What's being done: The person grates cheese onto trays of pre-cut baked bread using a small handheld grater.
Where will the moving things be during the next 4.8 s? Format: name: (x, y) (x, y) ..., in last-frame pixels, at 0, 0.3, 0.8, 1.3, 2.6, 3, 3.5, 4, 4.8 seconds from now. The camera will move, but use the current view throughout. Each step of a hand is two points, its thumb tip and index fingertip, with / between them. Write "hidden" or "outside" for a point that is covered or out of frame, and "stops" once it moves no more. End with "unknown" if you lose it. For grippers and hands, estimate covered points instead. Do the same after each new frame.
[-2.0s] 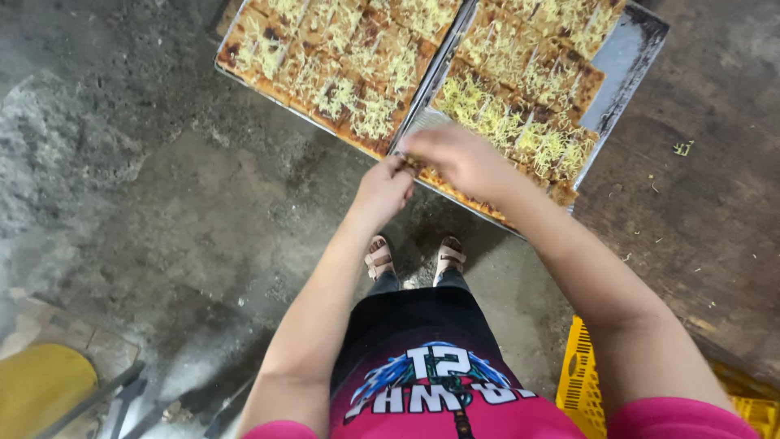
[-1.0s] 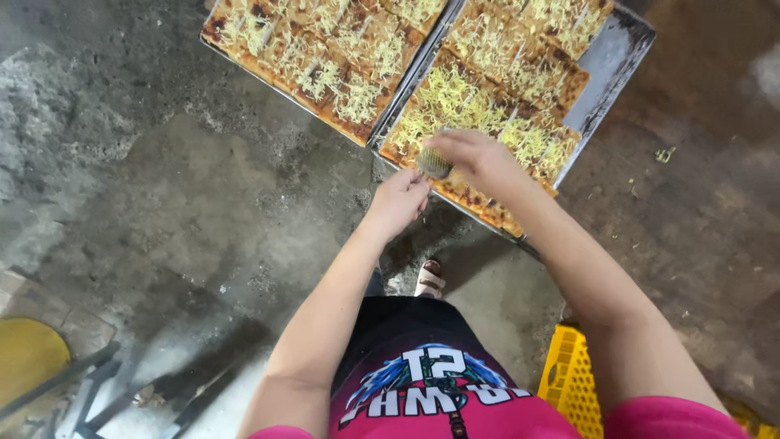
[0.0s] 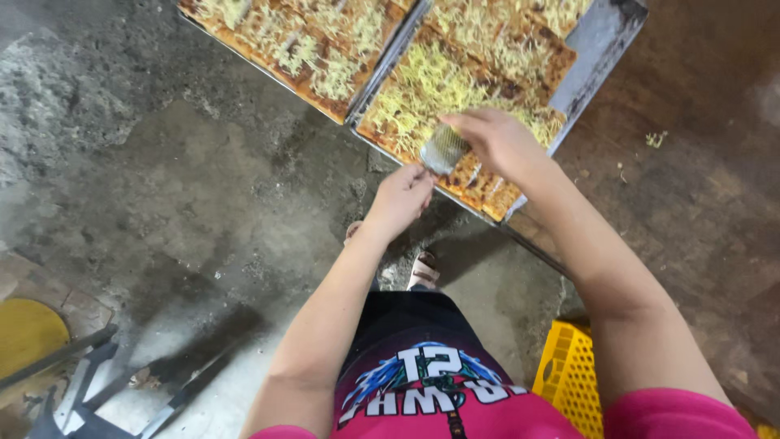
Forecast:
small metal handheld grater: (446, 146) (454, 124) (453, 142) (459, 144) (441, 155) (445, 143) (465, 166) (473, 155) (498, 157)
small piece of yellow cheese: (446, 121) (476, 93) (467, 122) (441, 155) hidden hidden hidden (491, 142) (515, 126)
left hand: (431, 176)/(430, 182) (438, 159)/(436, 161) (444, 169)/(440, 172) (443, 181)/(443, 184) (436, 181)/(434, 190) (434, 180)/(431, 186) (459, 197)/(454, 201) (465, 186)/(462, 190) (476, 195)/(471, 197)
right hand: (455, 147)/(429, 132) (476, 121)/(456, 93) (475, 135)/(468, 107) (462, 149)/(449, 133) (450, 161)/(440, 140) (448, 159)/(436, 141) (478, 176)/(464, 155) (488, 155)/(482, 133) (499, 169)/(493, 149)

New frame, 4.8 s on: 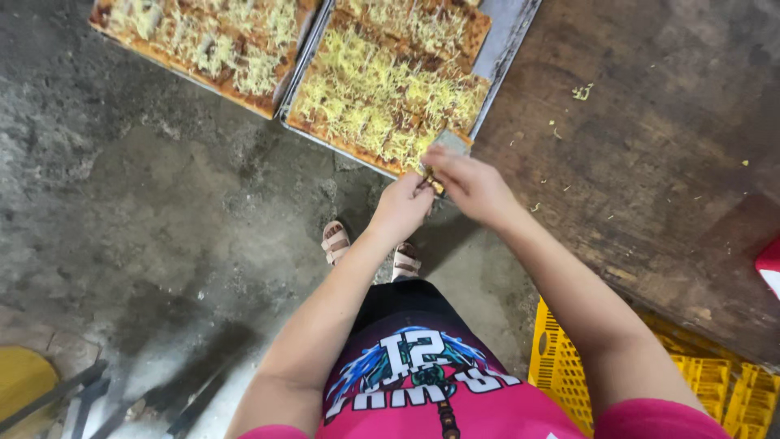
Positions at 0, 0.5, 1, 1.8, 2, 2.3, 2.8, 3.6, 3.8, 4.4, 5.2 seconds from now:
small metal handheld grater: (446, 151) (428, 142) (397, 120) (399, 80) (415, 75) (435, 81) (467, 119) (480, 132) (487, 129) (498, 80) (419, 37)
small piece of yellow cheese: (452, 119) (465, 107) (413, 117) hidden hidden hidden hidden hidden (526, 97) (495, 88) (443, 27)
left hand: (430, 191)/(427, 194) (415, 173)/(413, 180) (387, 152)/(387, 149) (388, 108)/(386, 110) (390, 119)/(388, 124) (410, 130)/(410, 125) (449, 153)/(444, 154) (465, 164)/(462, 166) (467, 160)/(465, 161) (473, 116)/(467, 121) (404, 72)/(402, 78)
right hand: (444, 162)/(435, 145) (444, 130)/(436, 110) (403, 125)/(395, 102) (404, 76)/(397, 53) (404, 85)/(399, 70) (423, 99)/(420, 77) (473, 116)/(472, 94) (485, 128)/(484, 111) (513, 106)/(521, 87) (497, 89)/(495, 67) (428, 24)/(423, 0)

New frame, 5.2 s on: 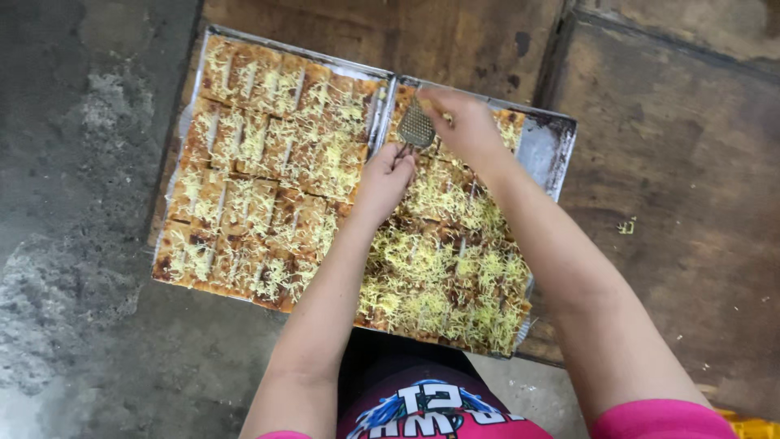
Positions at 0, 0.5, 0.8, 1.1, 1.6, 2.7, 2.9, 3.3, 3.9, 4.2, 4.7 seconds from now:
small metal handheld grater: (418, 122) (385, 98) (380, 97) (287, 103) (179, 93) (133, 55) (143, 62) (145, 65) (190, 81) (220, 82) (270, 87)
small piece of yellow cheese: (436, 112) (388, 87) (363, 83) (341, 79) (159, 104) hidden hidden hidden hidden hidden hidden
left hand: (411, 157)/(412, 161) (383, 144)/(382, 146) (373, 154)/(373, 154) (291, 159)/(292, 155) (185, 139)/(192, 135) (146, 99)/(156, 103) (148, 99)/(155, 104) (151, 105)/(162, 109) (188, 119)/(196, 124) (220, 121)/(226, 130) (268, 127)/(273, 134)
right hand: (420, 114)/(410, 96) (396, 97)/(389, 75) (379, 102)/(372, 83) (353, 63)/(344, 52) (168, 116)/(149, 94) (119, 59)/(112, 41) (121, 55)/(118, 38) (132, 57)/(132, 46) (178, 71)/(170, 58) (212, 84)/(206, 68) (265, 76)/(262, 65)

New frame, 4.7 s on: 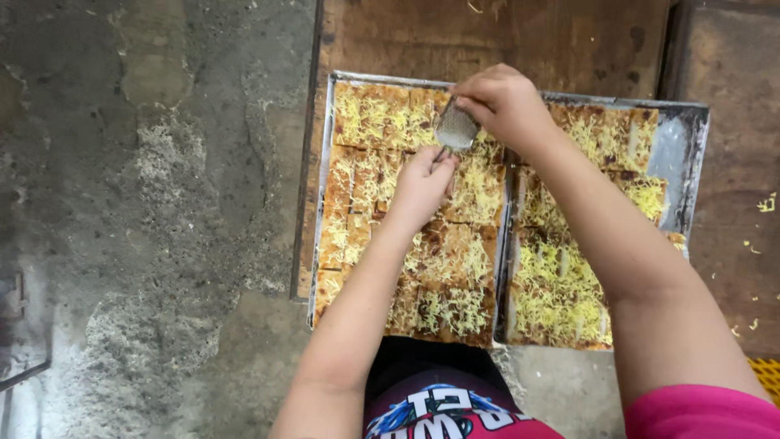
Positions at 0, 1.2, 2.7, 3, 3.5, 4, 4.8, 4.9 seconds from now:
small metal handheld grater: (458, 123) (325, 176) (411, 172) (419, 168) (368, 214) (311, 205) (340, 219) (345, 214)
left hand: (456, 160)/(455, 166) (323, 207)/(330, 209) (405, 209)/(405, 215) (416, 212)/(415, 217) (369, 251)/(370, 242) (314, 244)/(319, 241) (339, 249)/(343, 249) (347, 249)/(352, 249)
right hand: (454, 114)/(450, 104) (321, 177)/(316, 172) (411, 178)/(392, 179) (427, 171)/(412, 172) (374, 213)/(363, 206) (315, 223)/(296, 229) (344, 212)/(321, 217) (353, 207)/(335, 210)

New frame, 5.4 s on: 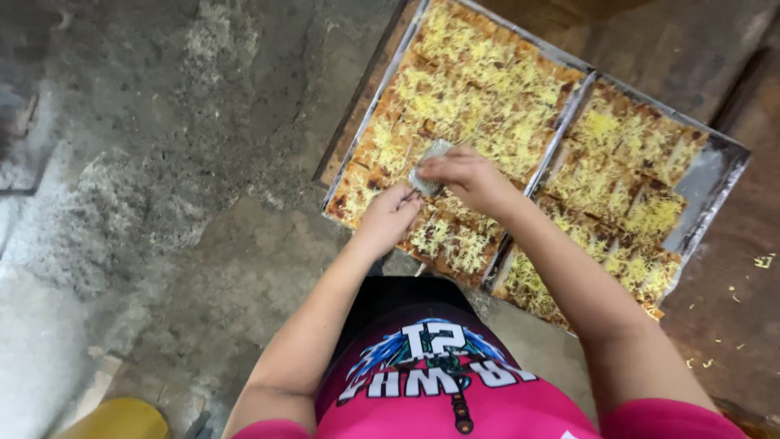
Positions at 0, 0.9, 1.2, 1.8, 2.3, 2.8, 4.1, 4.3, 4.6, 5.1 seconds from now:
small metal handheld grater: (430, 169) (441, 180) (454, 178) (464, 195) (392, 191) (356, 170) (373, 173) (377, 175) (385, 183) (392, 189)
small piece of yellow cheese: hidden (446, 168) (439, 169) (426, 172) (416, 174) (358, 168) hidden hidden hidden hidden
left hand: (420, 204)/(417, 209) (431, 217)/(428, 220) (440, 211)/(441, 210) (448, 226)/(446, 225) (385, 228)/(387, 226) (351, 205)/(356, 205) (365, 202)/(370, 201) (369, 206)/(374, 204) (376, 213)/(383, 213) (386, 219)/(389, 220)
right hand: (443, 177)/(422, 171) (451, 197)/(438, 184) (468, 180)/(455, 167) (476, 199)/(464, 190) (424, 174)/(414, 166) (364, 173)/(352, 165) (386, 198)/(366, 184) (388, 195)/(373, 189) (400, 181)/(383, 183) (399, 204)/(387, 195)

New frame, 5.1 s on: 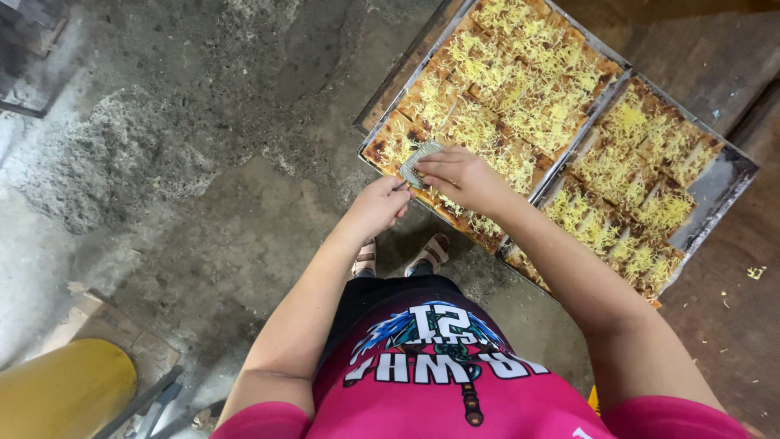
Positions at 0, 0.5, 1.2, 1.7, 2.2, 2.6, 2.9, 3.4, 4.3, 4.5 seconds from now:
small metal handheld grater: (422, 165) (441, 185) (482, 211) (471, 214) (385, 140) (377, 132) (379, 137) (389, 129) (408, 109) (408, 119)
left hand: (412, 194)/(414, 196) (429, 208)/(428, 211) (468, 233)/(463, 236) (454, 235)/(454, 236) (367, 179)/(372, 183) (359, 165)/(365, 170) (366, 161)/(371, 167) (373, 153)/(378, 159) (394, 148)/(397, 148) (398, 150)/(395, 152)
right hand: (429, 180)/(419, 169) (443, 195)/(437, 185) (487, 219)/(482, 211) (481, 214)/(476, 205) (384, 165)/(377, 152) (378, 176)/(362, 146) (395, 149)/(378, 132) (399, 135)/(384, 122) (405, 123)/(403, 111) (404, 120)/(405, 114)

